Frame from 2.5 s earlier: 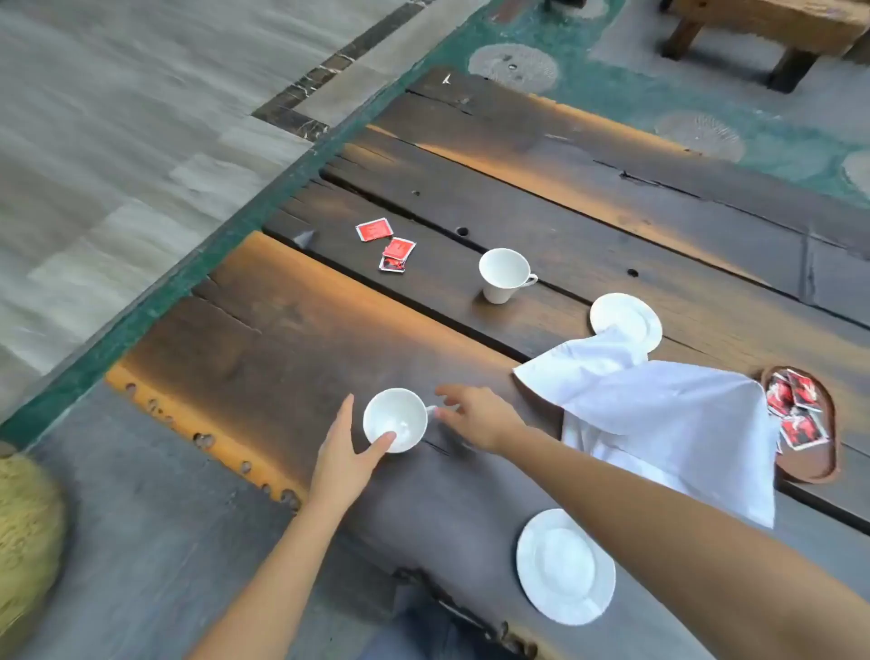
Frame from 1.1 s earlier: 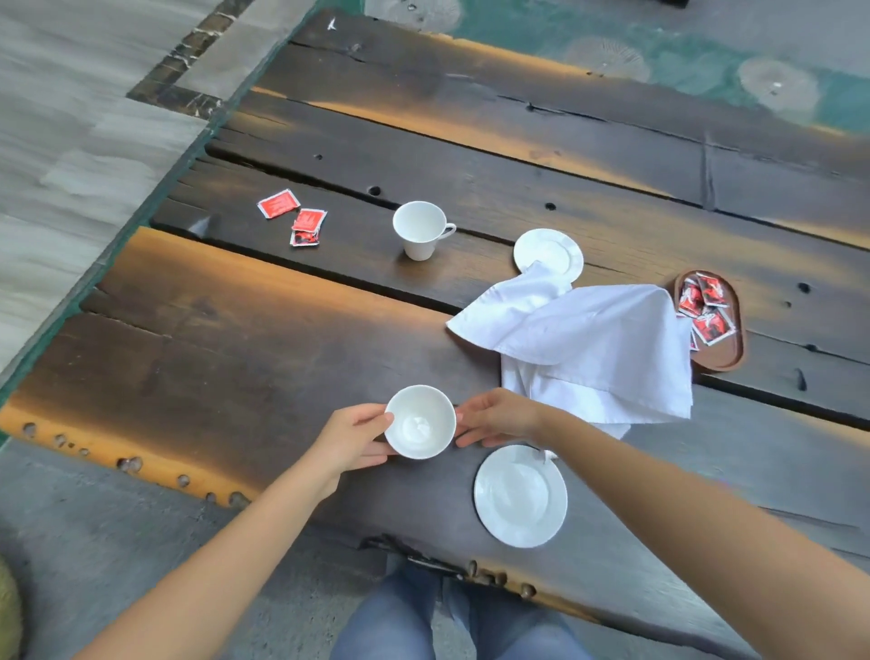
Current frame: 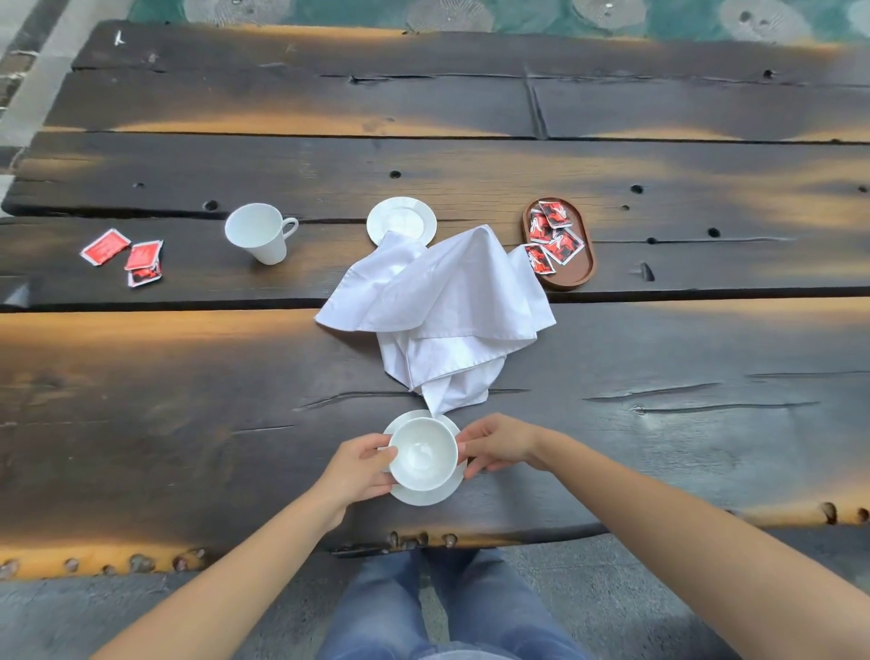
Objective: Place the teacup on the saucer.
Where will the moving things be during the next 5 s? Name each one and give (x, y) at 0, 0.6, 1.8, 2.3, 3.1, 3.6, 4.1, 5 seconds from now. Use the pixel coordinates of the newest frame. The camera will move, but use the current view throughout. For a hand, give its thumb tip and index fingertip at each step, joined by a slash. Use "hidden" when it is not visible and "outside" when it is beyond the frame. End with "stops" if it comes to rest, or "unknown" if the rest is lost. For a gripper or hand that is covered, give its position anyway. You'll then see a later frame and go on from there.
tall white teacup: (258, 233) (258, 233) (258, 233) (258, 233) (262, 227) (341, 195) (395, 200) (396, 201)
left hand: (395, 451)/(399, 444) (396, 447)/(401, 437) (232, 295)/(226, 266) (237, 246)/(228, 220) (240, 232)/(237, 221) (320, 199)/(321, 186) (373, 201)/(380, 188) (383, 270)/(380, 263)
right hand: (455, 446)/(448, 452) (457, 442)/(456, 439) (274, 295)/(270, 269) (280, 224)/(278, 207) (294, 226)/(298, 233) (374, 198)/(376, 206) (427, 205)/(427, 215) (439, 208)/(434, 209)

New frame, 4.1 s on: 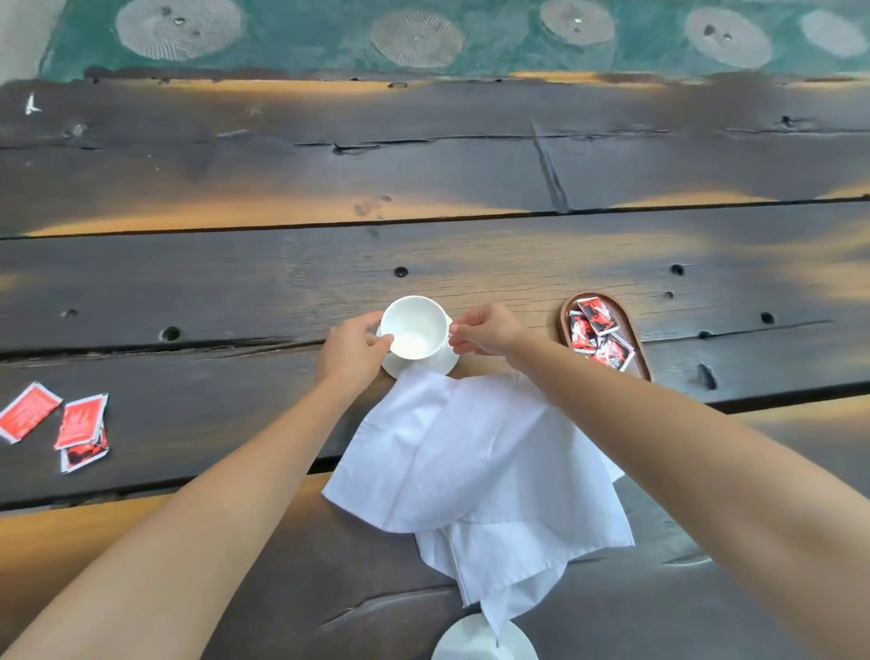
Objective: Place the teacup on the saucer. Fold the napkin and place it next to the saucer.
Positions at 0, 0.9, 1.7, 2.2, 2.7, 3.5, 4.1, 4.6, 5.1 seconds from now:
white cloth napkin: (469, 456) (469, 456) (482, 462) (485, 582) (409, 561) outside outside outside (308, 641)
left hand: (387, 334)/(393, 312) (415, 445)/(409, 432) (413, 504)/(416, 513) (443, 548)/(452, 565) outside unknown
right hand: (454, 329)/(452, 336) (479, 351)/(468, 346) (494, 551)/(492, 448) (396, 619)/(418, 572) (494, 460)/(468, 452) outside (219, 380)/(229, 408) (445, 432)/(450, 445) (374, 411)/(374, 407)

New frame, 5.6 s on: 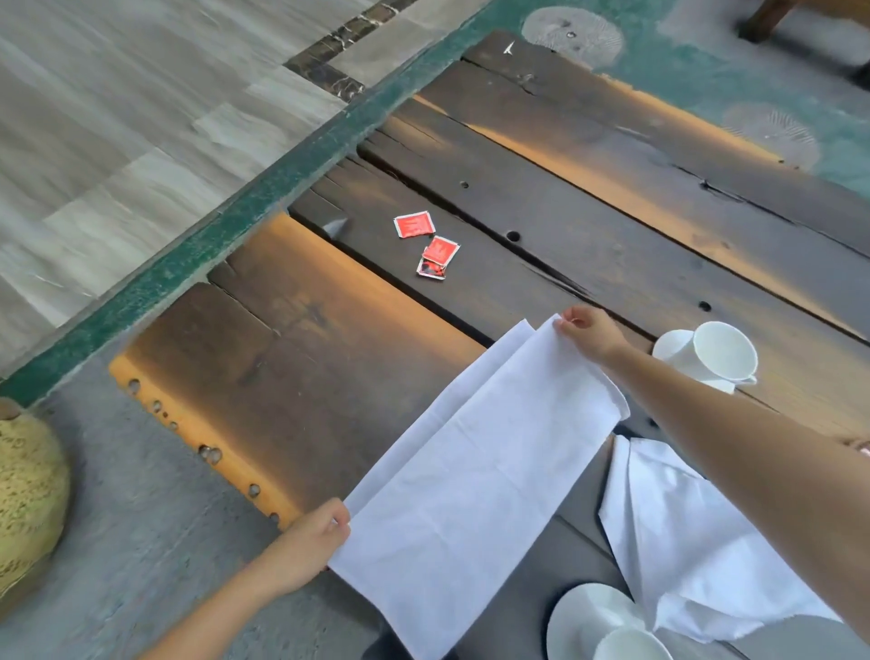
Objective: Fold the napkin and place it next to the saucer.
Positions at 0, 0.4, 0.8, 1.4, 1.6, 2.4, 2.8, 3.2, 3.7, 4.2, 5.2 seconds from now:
white cloth napkin: (478, 476) (461, 463) (453, 460) (463, 470) (469, 474) (484, 462) (486, 459) (495, 432) (493, 436) (492, 438) (507, 417)
left hand: (347, 524)/(339, 535) (326, 499)/(318, 506) (317, 512)/(311, 515) (358, 535)/(371, 485) (393, 541)/(400, 470) (396, 487)/(391, 451) (399, 493)/(402, 449) (415, 502)/(422, 446) (420, 560)/(429, 542) (391, 560)/(401, 541) (418, 481)/(422, 498)
right hand: (557, 323)/(561, 332) (525, 321)/(531, 330) (509, 319)/(528, 335) (591, 358)/(588, 362) (589, 404)/(591, 397) (596, 367)/(616, 370) (560, 391)/(578, 387) (565, 348)/(583, 347) (489, 532)/(506, 526) (517, 595)/(513, 559) (576, 507)/(549, 490)

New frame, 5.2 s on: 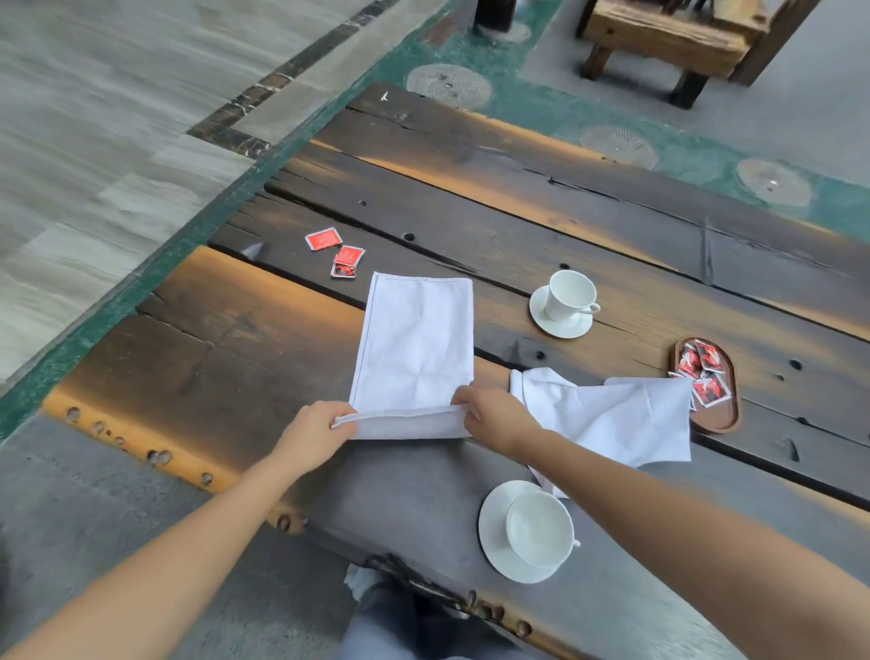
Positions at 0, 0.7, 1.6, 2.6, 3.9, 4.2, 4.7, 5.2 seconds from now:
white cloth napkin: (415, 361) (415, 429) (410, 407) (410, 402) (409, 395) (408, 397) (405, 415) (406, 420)
left hand: (349, 422)/(354, 433) (354, 456)/(366, 460) (353, 351)/(353, 354) (377, 470)/(379, 386) (374, 475)/(373, 451) (346, 438)/(348, 437) (339, 416)/(337, 417) (341, 406)/(336, 408)
right hand: (475, 412)/(456, 408) (484, 433)/(473, 436) (456, 334)/(452, 330) (468, 446)/(450, 374) (475, 409)/(486, 413) (460, 439)/(476, 420) (463, 407)/(478, 409) (463, 401)/(473, 405)

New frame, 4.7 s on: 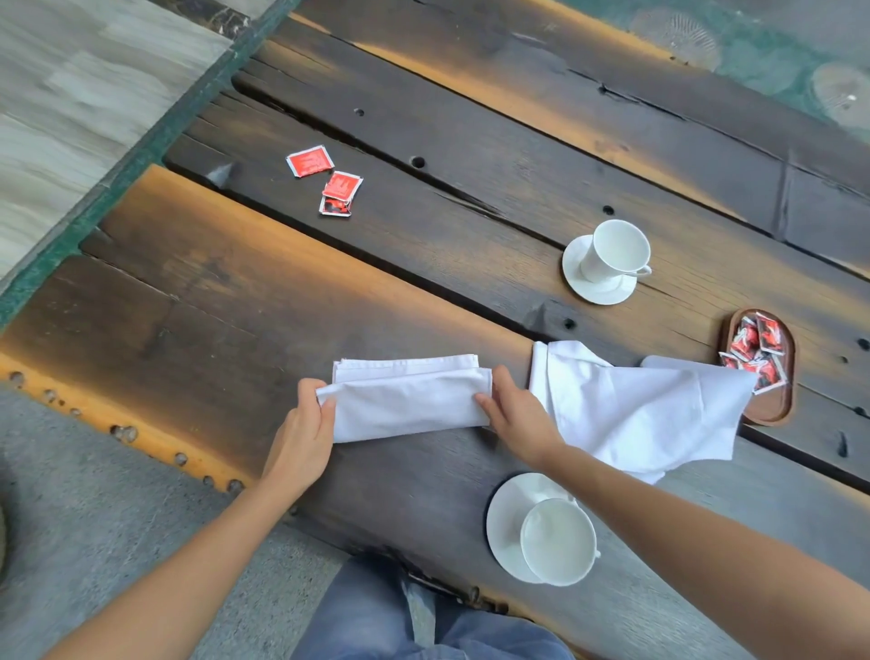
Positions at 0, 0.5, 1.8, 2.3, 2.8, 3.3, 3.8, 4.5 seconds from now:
white cloth napkin: (408, 399) (409, 400) (405, 402) (421, 400) (418, 393) (410, 391) (411, 369) (423, 384)
left hand: (330, 398)/(327, 400) (332, 383)/(327, 385) (378, 444)/(369, 390) (389, 406)/(388, 364) (404, 358)/(397, 348) (402, 360)/(397, 357) (386, 357)/(383, 353) (377, 399)/(391, 394)
right hand: (477, 392)/(495, 396) (476, 380)/(488, 386) (452, 412)/(448, 365) (501, 382)/(515, 412) (474, 364)/(468, 367) (432, 352)/(427, 337) (443, 367)/(440, 356) (469, 401)/(459, 399)

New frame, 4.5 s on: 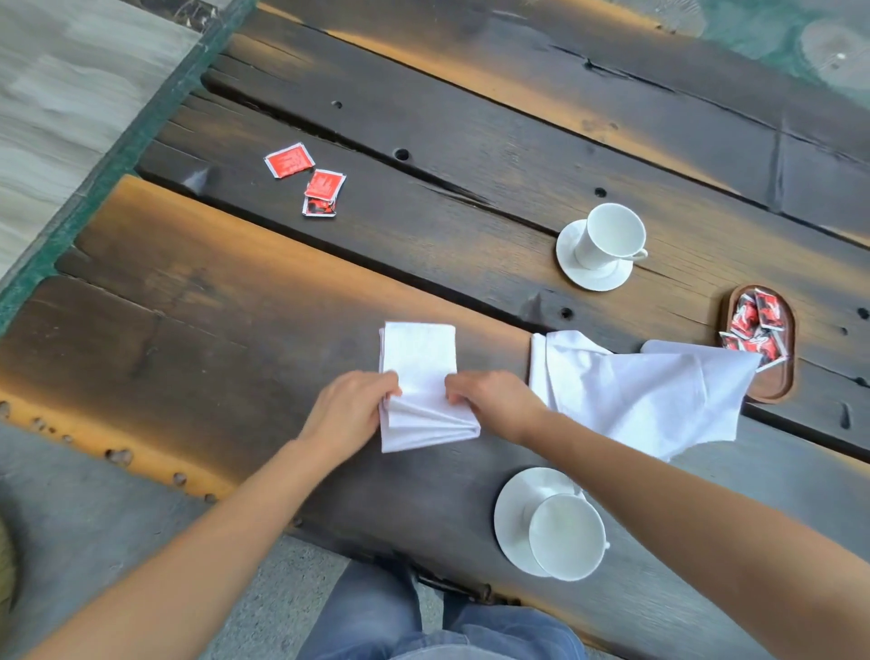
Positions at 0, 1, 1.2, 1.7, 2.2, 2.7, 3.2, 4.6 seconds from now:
white cloth napkin: (421, 386) (421, 392) (420, 391) (420, 391) (420, 391) (421, 391) (439, 390) (661, 291)
left hand: (376, 405)/(390, 398) (391, 393)/(378, 390) (392, 405)/(385, 345) (397, 410)/(400, 356) (400, 409)/(405, 354) (386, 396)/(380, 387) (410, 388)/(406, 378) (635, 300)/(619, 300)
right hand: (470, 400)/(459, 399) (461, 400)/(467, 377) (458, 404)/(444, 361) (447, 414)/(440, 365) (446, 415)/(440, 364) (464, 383)/(483, 374) (473, 391)/(470, 391) (692, 302)/(689, 303)

